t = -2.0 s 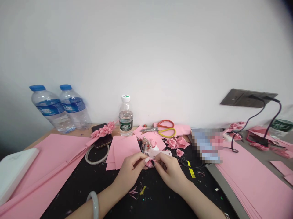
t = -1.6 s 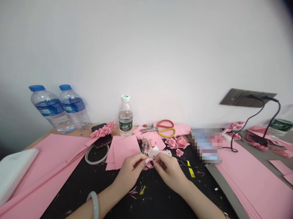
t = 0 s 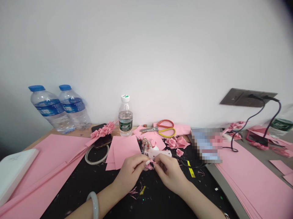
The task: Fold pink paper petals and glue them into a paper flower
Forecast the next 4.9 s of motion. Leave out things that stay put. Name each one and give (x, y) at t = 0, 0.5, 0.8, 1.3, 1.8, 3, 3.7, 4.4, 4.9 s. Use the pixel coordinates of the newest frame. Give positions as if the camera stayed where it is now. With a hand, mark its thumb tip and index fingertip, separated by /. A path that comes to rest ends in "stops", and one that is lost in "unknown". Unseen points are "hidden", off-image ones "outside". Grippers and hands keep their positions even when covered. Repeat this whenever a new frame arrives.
small pink paper flower: (150, 164) (149, 165) (149, 163) (149, 164) (149, 164) (150, 160) (151, 158) (151, 159) (149, 162)
left hand: (148, 162)/(151, 168) (148, 161)/(151, 167) (149, 160)/(152, 163) (148, 160)/(153, 162) (148, 160)/(152, 164) (148, 159)/(153, 156) stops
right hand: (155, 163)/(156, 167) (155, 163)/(156, 167) (155, 162)/(155, 166) (156, 163)/(155, 166) (156, 163)/(155, 167) (157, 158)/(157, 162) (156, 164)/(153, 161) (156, 164)/(153, 163) (156, 165)/(152, 164)

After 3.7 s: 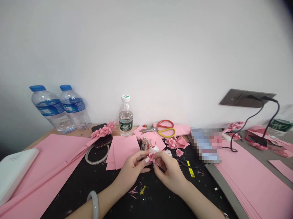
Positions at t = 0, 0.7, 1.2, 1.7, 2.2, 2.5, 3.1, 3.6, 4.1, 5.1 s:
small pink paper flower: (151, 158) (151, 159) (149, 162) (150, 164) (150, 163) (151, 160) (162, 147) (179, 139) hidden hidden
left hand: (150, 159)/(151, 154) (150, 159)/(152, 155) (149, 158)/(153, 154) (149, 159)/(153, 157) (149, 158)/(152, 155) (149, 158)/(150, 154) (145, 154)/(146, 150) (141, 154)/(144, 150) (138, 152)/(141, 146) (123, 147)/(122, 137)
right hand: (157, 164)/(153, 161) (156, 164)/(153, 162) (156, 165)/(152, 164) (155, 166)/(151, 165) (156, 165)/(151, 164) (156, 166)/(152, 161) (164, 152)/(163, 149) (183, 139)/(180, 137) (182, 139)/(178, 136) (182, 141)/(178, 138)

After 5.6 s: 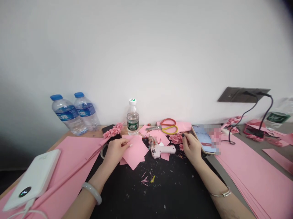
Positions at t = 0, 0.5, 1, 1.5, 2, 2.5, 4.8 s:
white hot glue gun: (160, 150) (160, 150) (160, 150) (160, 150) (160, 150) (162, 150) (201, 127)
pink paper square: (134, 151) (137, 147) (156, 158) (156, 157) (134, 145) (139, 142) (139, 142)
left hand: (131, 144)/(130, 146) (130, 138)/(130, 139) (149, 153)/(151, 153) (148, 154)/(148, 157) (122, 137)/(122, 132) (144, 146)/(147, 139) (169, 129)/(172, 123)
right hand: (184, 136)/(181, 135) (176, 146)/(170, 142) (164, 151)/(160, 154) (163, 151)/(165, 157) (178, 142)/(173, 144) (169, 153)/(166, 141) (201, 140)/(196, 139)

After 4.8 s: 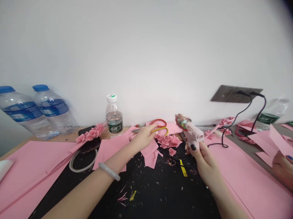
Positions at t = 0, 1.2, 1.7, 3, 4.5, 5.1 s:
white hot glue gun: (191, 131) (164, 166) stops
pink paper square: (114, 151) (116, 158) (136, 180) (130, 179) stops
left hand: (156, 132)/(161, 125) (109, 149)/(115, 142) (125, 166)/(121, 170) (126, 169)/(135, 166) (127, 182)/(136, 169) (125, 180)/(136, 169)
right hand: (192, 145)/(186, 144) (174, 172)/(173, 165) (144, 164)/(151, 167) (144, 175)/(140, 153) (131, 206)/(125, 176) (134, 198)/(126, 175)

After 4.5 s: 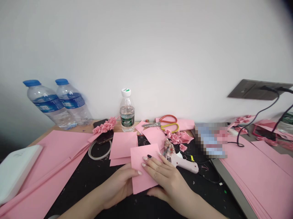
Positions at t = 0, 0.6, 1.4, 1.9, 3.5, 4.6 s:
pink paper square: (146, 168) (146, 169) (145, 164) (145, 164) (146, 159) (153, 151)
pink paper square: hidden hidden hidden hidden (140, 173) (123, 131)
left hand: (143, 172)/(150, 161) (142, 170)/(151, 161) (145, 187)/(152, 162) (146, 188)/(152, 162) (142, 165)/(147, 162) (123, 146)/(120, 134)
right hand: (148, 193)/(142, 166) (150, 187)/(142, 165) (154, 178)/(142, 168) (153, 179)/(142, 168) (160, 176)/(147, 164) (170, 168)/(159, 156)

